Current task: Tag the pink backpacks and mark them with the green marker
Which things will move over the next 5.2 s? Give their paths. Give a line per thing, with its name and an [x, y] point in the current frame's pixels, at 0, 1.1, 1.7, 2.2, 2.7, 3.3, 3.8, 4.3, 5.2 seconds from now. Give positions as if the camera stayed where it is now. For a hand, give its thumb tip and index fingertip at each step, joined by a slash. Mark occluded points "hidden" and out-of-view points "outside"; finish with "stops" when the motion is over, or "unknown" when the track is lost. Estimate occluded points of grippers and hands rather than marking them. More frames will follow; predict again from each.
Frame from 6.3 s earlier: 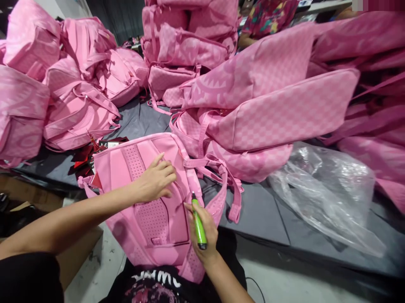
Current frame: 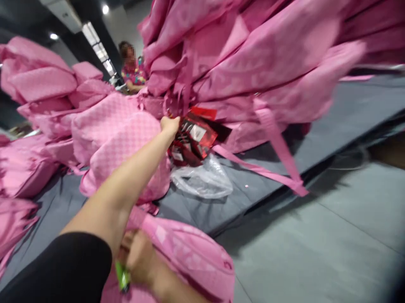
green marker: hidden outside outside [104, 239] [109, 241] [108, 240] [94, 271] [89, 277] [88, 280]
bunch of red and black tags: [195, 137] [140, 176] stops
left hand: [181, 116]/[178, 120] [90, 273]/[75, 229] [97, 264]/[93, 227] [96, 253]/[89, 222] [90, 262]/[85, 225] [96, 254]/[91, 223] [90, 252]/[89, 225] [91, 250]/[90, 226] [90, 250]/[91, 227]

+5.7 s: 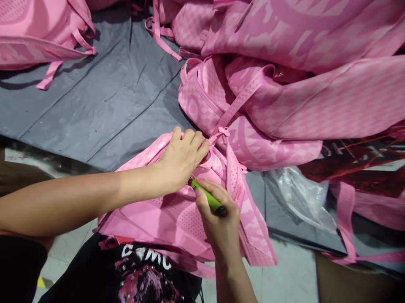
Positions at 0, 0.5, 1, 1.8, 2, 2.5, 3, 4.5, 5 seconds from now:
pink backpack: [177, 206] [179, 209] [189, 221] [202, 221] [199, 221] [200, 217] [194, 215] stops
green marker: [208, 196] [208, 197] [208, 202] [209, 205] [208, 206] [191, 197] [181, 191] [188, 193] [189, 193]
left hand: [194, 161]/[204, 142] [192, 159]/[205, 141] [178, 175]/[208, 138] [166, 162]/[201, 136] [160, 163]/[196, 132] [159, 161]/[198, 134] [158, 161]/[188, 125] [157, 159]/[185, 128] [157, 159]/[186, 128]
right hand: [202, 191]/[199, 183] [201, 191]/[199, 183] [199, 193]/[196, 186] [200, 198]/[199, 191] [199, 198]/[198, 190] [181, 191]/[180, 182] [175, 187]/[172, 177] [177, 188]/[175, 177] [177, 187]/[176, 177]

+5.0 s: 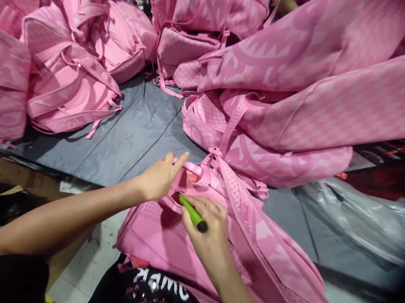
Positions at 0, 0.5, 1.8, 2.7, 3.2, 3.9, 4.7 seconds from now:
pink backpack: [202, 234] [201, 235] [201, 233] [201, 235] [202, 237] [203, 238] [185, 229]
green marker: [192, 212] [187, 208] [192, 211] [192, 210] [192, 212] [198, 211] outside
right hand: [181, 206]/[179, 196] [181, 206]/[180, 199] [183, 206]/[180, 198] [186, 208]/[183, 201] [182, 206]/[179, 198] [184, 206]/[181, 197] outside/[400, 256]

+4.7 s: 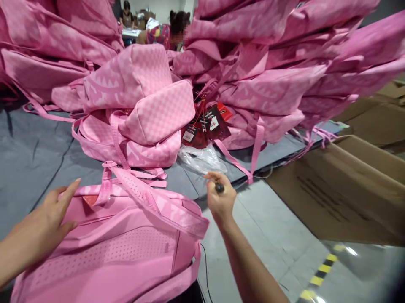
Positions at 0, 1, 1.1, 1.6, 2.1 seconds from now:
pink backpack: [114, 248] [126, 237] [126, 237] [117, 250] [96, 297]
green marker: [219, 186] [210, 162] [211, 167] [213, 167] [166, 225]
small black card with pink bear: hidden hidden hidden [198, 166] [125, 239]
left hand: [76, 213]/[76, 182] [76, 208]/[76, 181] [77, 209]/[77, 181] [80, 209]/[79, 180] [110, 250]/[117, 245]
right hand: [207, 181]/[200, 174] [192, 159]/[190, 158] [193, 163]/[190, 162] [201, 163]/[200, 165] [140, 222]/[142, 222]

